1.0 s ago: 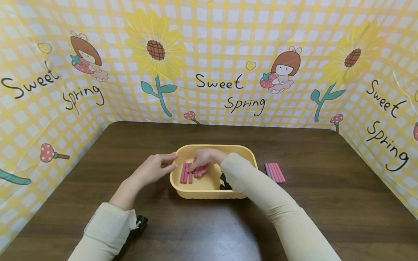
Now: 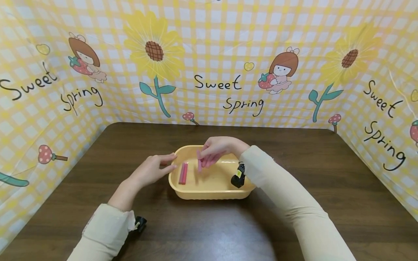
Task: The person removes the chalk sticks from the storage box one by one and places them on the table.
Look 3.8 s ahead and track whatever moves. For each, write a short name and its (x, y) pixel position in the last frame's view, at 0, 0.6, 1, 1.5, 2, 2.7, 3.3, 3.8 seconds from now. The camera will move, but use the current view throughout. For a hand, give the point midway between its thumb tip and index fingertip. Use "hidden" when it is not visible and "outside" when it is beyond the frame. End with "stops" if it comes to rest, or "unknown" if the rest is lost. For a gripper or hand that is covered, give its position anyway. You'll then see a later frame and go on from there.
light pink chalk stick: (199, 160) (212, 155) (221, 155) (235, 155) (250, 157) (267, 160) (279, 164) (283, 168)
right hand: (193, 160) (205, 154) (214, 154) (227, 154) (241, 156) (258, 158) (269, 162) (274, 165)

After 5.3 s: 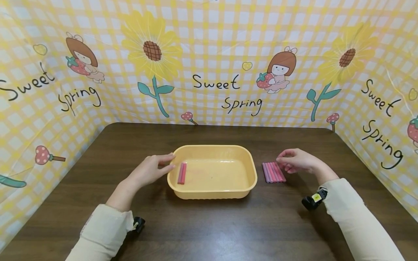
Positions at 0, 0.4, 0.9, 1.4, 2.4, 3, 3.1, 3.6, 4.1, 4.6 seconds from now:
right hand: (269, 160) (250, 149) (224, 151) (208, 157) (189, 162) (182, 170) stops

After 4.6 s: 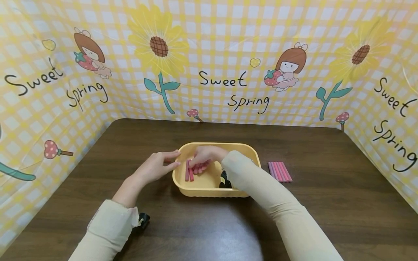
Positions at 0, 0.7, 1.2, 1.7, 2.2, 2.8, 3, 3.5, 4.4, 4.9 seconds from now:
bright coral-pink chalk stick: (191, 170) (196, 164) (204, 158) (215, 155) (223, 152) (237, 150) (241, 150) (251, 152) (272, 158) (280, 163)
right hand: (185, 169) (189, 161) (197, 155) (207, 151) (217, 150) (230, 147) (234, 147) (244, 149) (264, 156) (272, 159)

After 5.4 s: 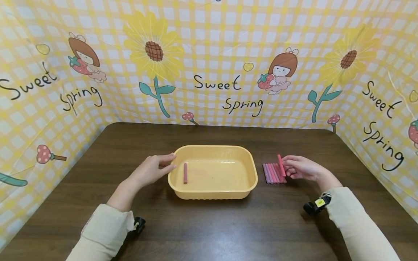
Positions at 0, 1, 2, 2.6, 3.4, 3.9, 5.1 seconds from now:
right hand: (273, 162) (276, 168) (271, 159) (248, 150) (217, 152) (204, 154) (185, 167)

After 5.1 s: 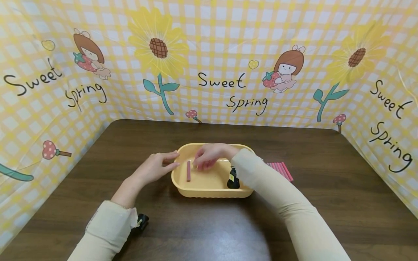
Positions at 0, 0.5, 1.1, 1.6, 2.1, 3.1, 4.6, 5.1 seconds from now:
dusty mauve chalk stick: (189, 171) (189, 171) (189, 172) (190, 170) (192, 164) (205, 150) (231, 151) (243, 152)
right hand: (189, 165) (185, 169) (182, 171) (183, 171) (184, 162) (197, 148) (221, 149) (233, 150)

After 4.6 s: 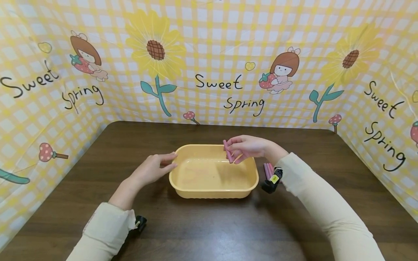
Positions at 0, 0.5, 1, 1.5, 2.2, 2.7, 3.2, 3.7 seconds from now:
dusty mauve chalk stick: (228, 152) (240, 153) (252, 154) (262, 156) (277, 156) (287, 159) (289, 167) hidden
right hand: (219, 149) (231, 150) (242, 152) (252, 154) (267, 154) (277, 156) (279, 164) unknown

